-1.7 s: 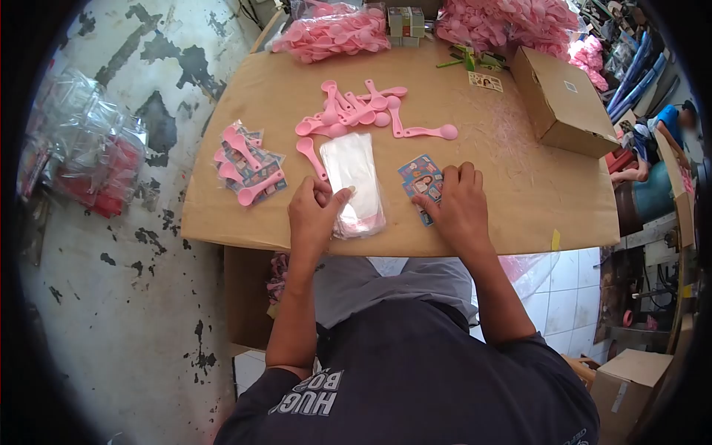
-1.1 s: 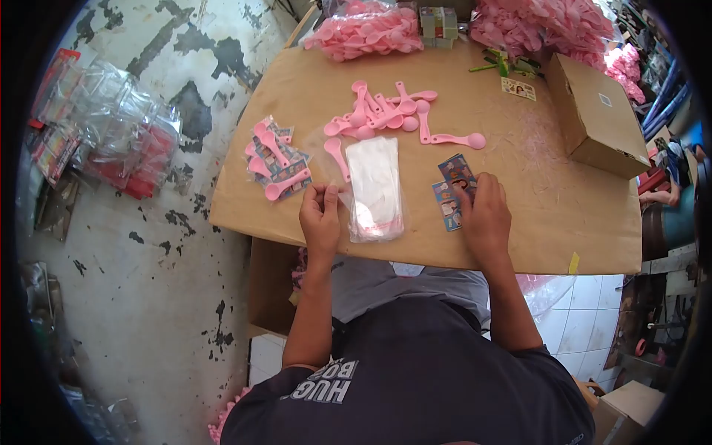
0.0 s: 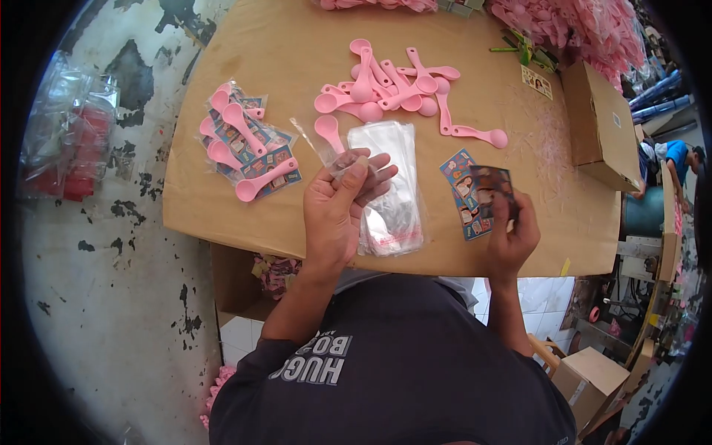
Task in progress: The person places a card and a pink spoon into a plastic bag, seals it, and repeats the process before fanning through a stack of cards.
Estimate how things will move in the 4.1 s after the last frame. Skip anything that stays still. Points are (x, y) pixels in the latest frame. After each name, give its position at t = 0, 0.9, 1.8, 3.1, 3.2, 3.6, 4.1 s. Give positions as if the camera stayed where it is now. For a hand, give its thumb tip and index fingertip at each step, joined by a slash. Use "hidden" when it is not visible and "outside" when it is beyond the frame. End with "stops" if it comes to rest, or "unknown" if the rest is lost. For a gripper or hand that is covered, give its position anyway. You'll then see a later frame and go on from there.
blue picture card: (492, 188) (419, 203) (401, 203) (319, 198) (319, 198) (310, 182) (328, 185)
pink plastic spoon: (481, 135) (481, 135) (481, 135) (463, 131) (458, 131) (475, 177) (385, 187)
clear plastic bag: (340, 165) (396, 193) (413, 214) (321, 199) (321, 199) (312, 183) (333, 186)
left hand: (358, 164)/(365, 150) (397, 183)/(401, 159) (397, 175)/(374, 122) (285, 156)/(298, 143) (285, 158)/(299, 145) (270, 152)/(282, 138) (288, 162)/(306, 139)
right hand: (499, 194)/(501, 186) (441, 212)/(435, 202) (427, 211)/(422, 203) (476, 145)/(464, 124) (471, 143)/(456, 123) (499, 169)/(504, 142) (434, 200)/(435, 188)

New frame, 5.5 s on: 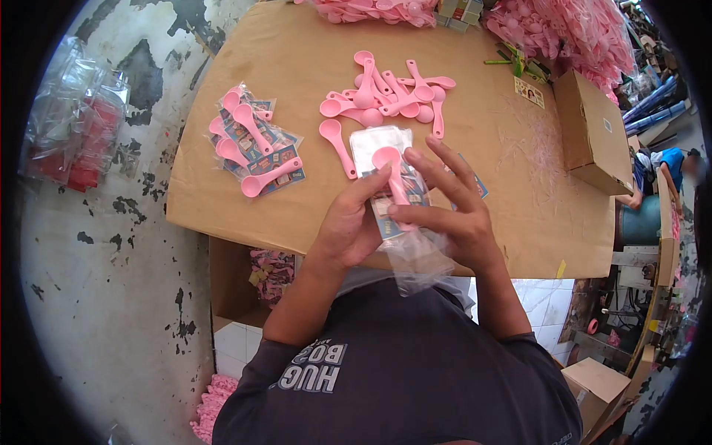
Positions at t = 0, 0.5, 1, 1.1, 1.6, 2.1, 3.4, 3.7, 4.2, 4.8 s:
blue picture card: (396, 206) (406, 220) (425, 228) (425, 229) (409, 233) (408, 223) (333, 175) (288, 157) (259, 147) (262, 135)
blue picture card: (478, 187) (478, 187) (478, 187) (478, 187) (478, 187) (478, 187) (478, 187) (478, 187) (459, 181) (472, 180)
pink plastic spoon: (395, 186) (414, 192) hidden hidden hidden hidden (334, 177) (282, 145) (261, 134) (262, 129)
clear plastic bag: (403, 220) (408, 208) (426, 217) (426, 218) (410, 228) (409, 221) (333, 175) (288, 157) (260, 145) (262, 135)
pile of bagged pink spoons with cards: (253, 142) (253, 142) (253, 142) (253, 142) (253, 142) (253, 142) (253, 142) (246, 131) (243, 112) (243, 115)
left hand: (381, 159)/(414, 154) (416, 189)/(424, 170) (434, 209)/(434, 161) (435, 212)/(434, 164) (420, 215)/(418, 182) (406, 195)/(409, 186) (333, 187)/(326, 171) (268, 176)/(277, 148) (248, 156)/(259, 140) (387, 192)/(356, 192)
right hand: (414, 212)/(392, 201) (425, 202)/(438, 151) (454, 176)/(460, 159) (453, 178)/(457, 163) (527, 152)/(532, 152) (432, 202)/(426, 190) (425, 210)/(439, 177) (457, 202)/(463, 190) (463, 196)/(483, 176) (471, 191)/(486, 184)

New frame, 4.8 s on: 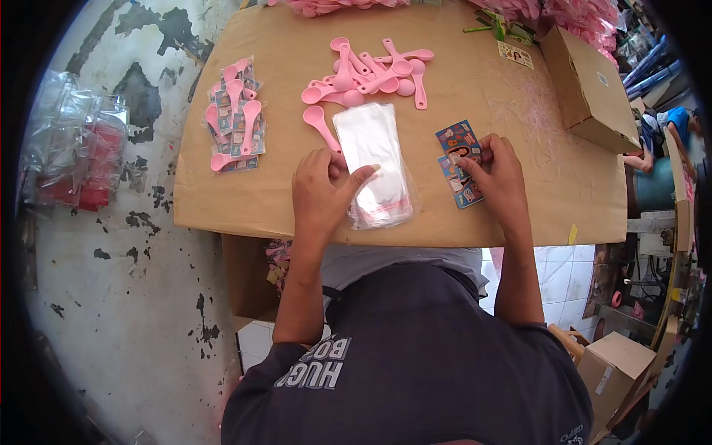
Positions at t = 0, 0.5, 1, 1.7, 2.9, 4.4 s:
blue picture card: (459, 145) (473, 135) (383, 169) (394, 157) (378, 166) (326, 177)
clear plastic bag: (370, 166) (359, 157) (312, 161) (325, 167) (341, 152) (360, 194)
left hand: (372, 166)/(342, 171) (342, 157)/(340, 152) (304, 150)/(309, 144) (341, 153)/(342, 146) (356, 156)/(358, 140) (328, 154)/(338, 121)
right hand: (462, 158)/(477, 149) (486, 141)/(480, 146) (401, 171)/(401, 177) (410, 160)/(405, 161) (401, 167)/(401, 163) (361, 187)/(386, 166)

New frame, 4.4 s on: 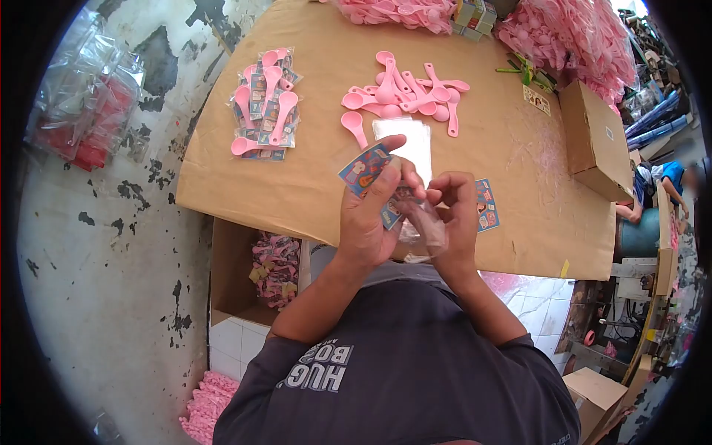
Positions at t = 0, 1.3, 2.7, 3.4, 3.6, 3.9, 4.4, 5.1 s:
blue picture card: (373, 184) (324, 216) (373, 211) (427, 256) (419, 260) (416, 278) stops
pink plastic spoon: (453, 111) (489, 127) (364, 205) (434, 233) (434, 230) hidden hidden hidden
clear plastic bag: (395, 206) (334, 224) (381, 225) (427, 245) (419, 244) (415, 265) (421, 268) (421, 269)
left hand: (390, 161)/(398, 133) (314, 195)/(324, 178) (357, 187)/(377, 167) (423, 241)/(429, 200) (423, 235)/(427, 214) (424, 248)/(415, 209) (430, 258)/(428, 218) (428, 255)/(425, 214)
right hand: (404, 199)/(429, 184) (502, 148)/(503, 141) (447, 265)/(447, 256) (435, 243)/(453, 193) (436, 240)/(457, 195) (444, 228)/(448, 215) (464, 214)/(467, 207) (449, 222)/(452, 216)

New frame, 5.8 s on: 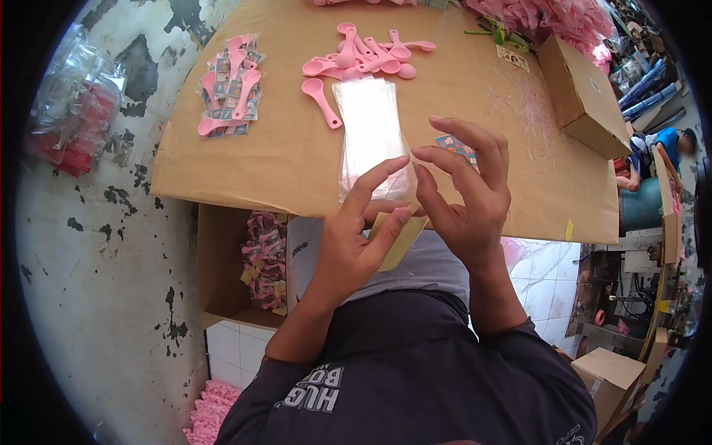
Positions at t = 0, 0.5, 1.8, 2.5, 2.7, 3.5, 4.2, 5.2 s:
blue picture card: (397, 239) (401, 242) (396, 230) (399, 238) (367, 216) (271, 100) (267, 113) (267, 113)
blue picture card: (456, 152) (456, 152) (456, 152) (456, 152) (456, 152) (450, 138) (468, 156) (468, 156)
pink plastic spoon: hidden hidden (390, 192) (368, 190) (362, 189) (262, 96) (263, 110) (263, 110)
clear plastic bag: (398, 225) (406, 229) (396, 220) (399, 236) (367, 215) (271, 100) (267, 113) (267, 113)
left hand: (405, 209)/(394, 158) (410, 215)/(403, 167) (367, 204)/(374, 177) (371, 220)/(369, 203) (351, 207)/(336, 172) (261, 107)/(264, 84) (297, 179)/(285, 152) (298, 177)/(288, 152)
right hand: (427, 166)/(425, 148) (456, 152)/(464, 138) (421, 191)/(412, 179) (427, 199)/(411, 204) (376, 192)/(380, 153) (463, 123)/(466, 125) (465, 171)/(489, 152) (475, 167)/(486, 144)

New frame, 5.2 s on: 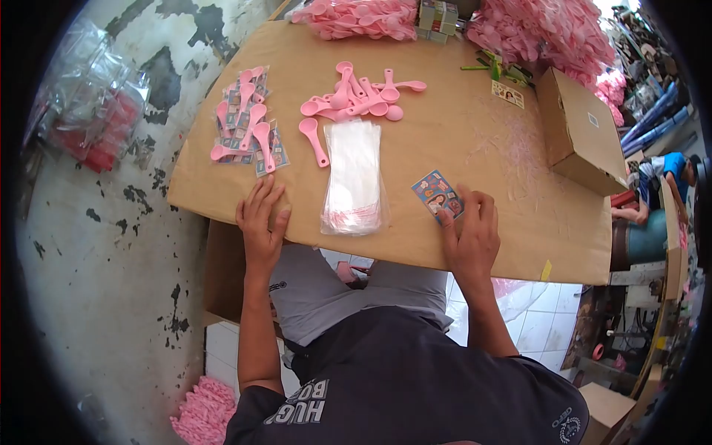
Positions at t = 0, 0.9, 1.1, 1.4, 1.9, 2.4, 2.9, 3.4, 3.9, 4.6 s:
blue picture card: (438, 197) (449, 184) (448, 186) (451, 184) (413, 166) (364, 184) (368, 191) (377, 181) (380, 180) (342, 176)
clear plastic bag: (354, 178) (353, 177) (350, 175) (335, 164) (329, 171) (296, 176) (310, 175) (323, 175) (334, 175) (334, 167)
left hand: (289, 208)/(282, 185) (335, 170)/(321, 172) (349, 169)/(324, 176) (323, 162)/(319, 168) (316, 158)/(314, 168) (287, 154)/(287, 151) (308, 157)/(311, 153) (326, 160)/(328, 153) (335, 160)/(342, 153) (356, 176)/(364, 160)
right hand: (445, 209)/(459, 187) (461, 181)/(463, 190) (462, 184)/(465, 192) (464, 182)/(465, 190) (435, 160)/(429, 171) (379, 178)/(381, 188) (383, 193)/(384, 193) (391, 186)/(389, 183) (395, 186)/(393, 183) (373, 189)/(378, 187)

